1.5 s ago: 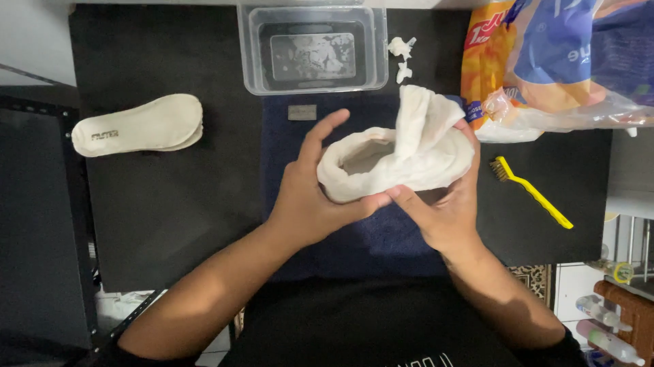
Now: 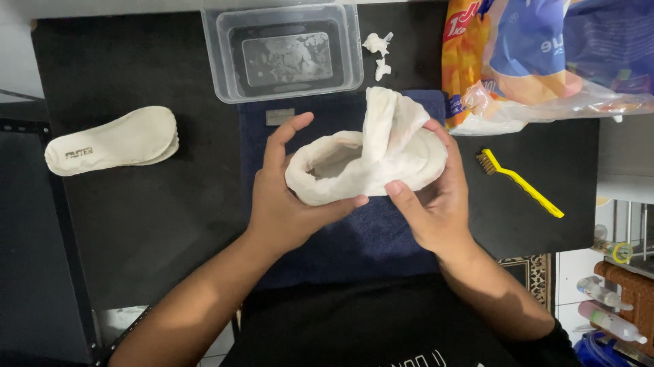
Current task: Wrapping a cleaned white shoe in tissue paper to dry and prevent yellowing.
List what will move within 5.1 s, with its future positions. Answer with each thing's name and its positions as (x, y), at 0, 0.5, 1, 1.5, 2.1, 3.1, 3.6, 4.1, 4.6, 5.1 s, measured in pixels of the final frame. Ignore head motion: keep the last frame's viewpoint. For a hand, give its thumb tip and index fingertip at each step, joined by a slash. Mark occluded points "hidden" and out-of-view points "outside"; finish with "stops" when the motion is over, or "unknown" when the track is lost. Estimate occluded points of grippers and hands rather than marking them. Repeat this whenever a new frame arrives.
white shoe wrapped in tissue: (368, 165) (368, 166) (368, 167) (368, 168) (371, 173) (362, 163) (366, 165) (362, 177) (363, 181) (368, 171)
left hand: (363, 202)/(311, 118) (363, 203)/(310, 119) (364, 204)/(310, 118) (366, 208)/(308, 120) (366, 210)/(317, 128) (351, 205)/(313, 114) (356, 208)/(317, 117) (344, 211)/(308, 127) (338, 208)/(316, 125) (341, 196)/(300, 107)
right hand: (392, 185)/(427, 124) (378, 196)/(428, 123) (388, 194)/(431, 125) (423, 180)/(426, 124) (429, 172)/(415, 120) (454, 180)/(418, 114) (442, 192)/(420, 116) (440, 172)/(397, 149) (413, 193)/(384, 156) (404, 191)/(389, 148)

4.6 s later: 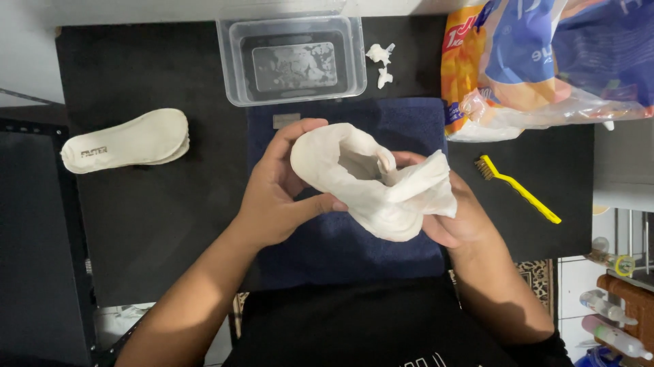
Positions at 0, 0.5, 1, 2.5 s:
white shoe wrapped in tissue: (367, 181) (372, 171) (358, 171) (360, 160)
left hand: (343, 206)/(324, 127) (346, 194)/(310, 110) (363, 230)/(355, 176) (344, 237)/(352, 238)
right hand: (415, 194)/(387, 160) (407, 192)/(392, 152) (395, 177)/(386, 150) (407, 164)/(397, 130)

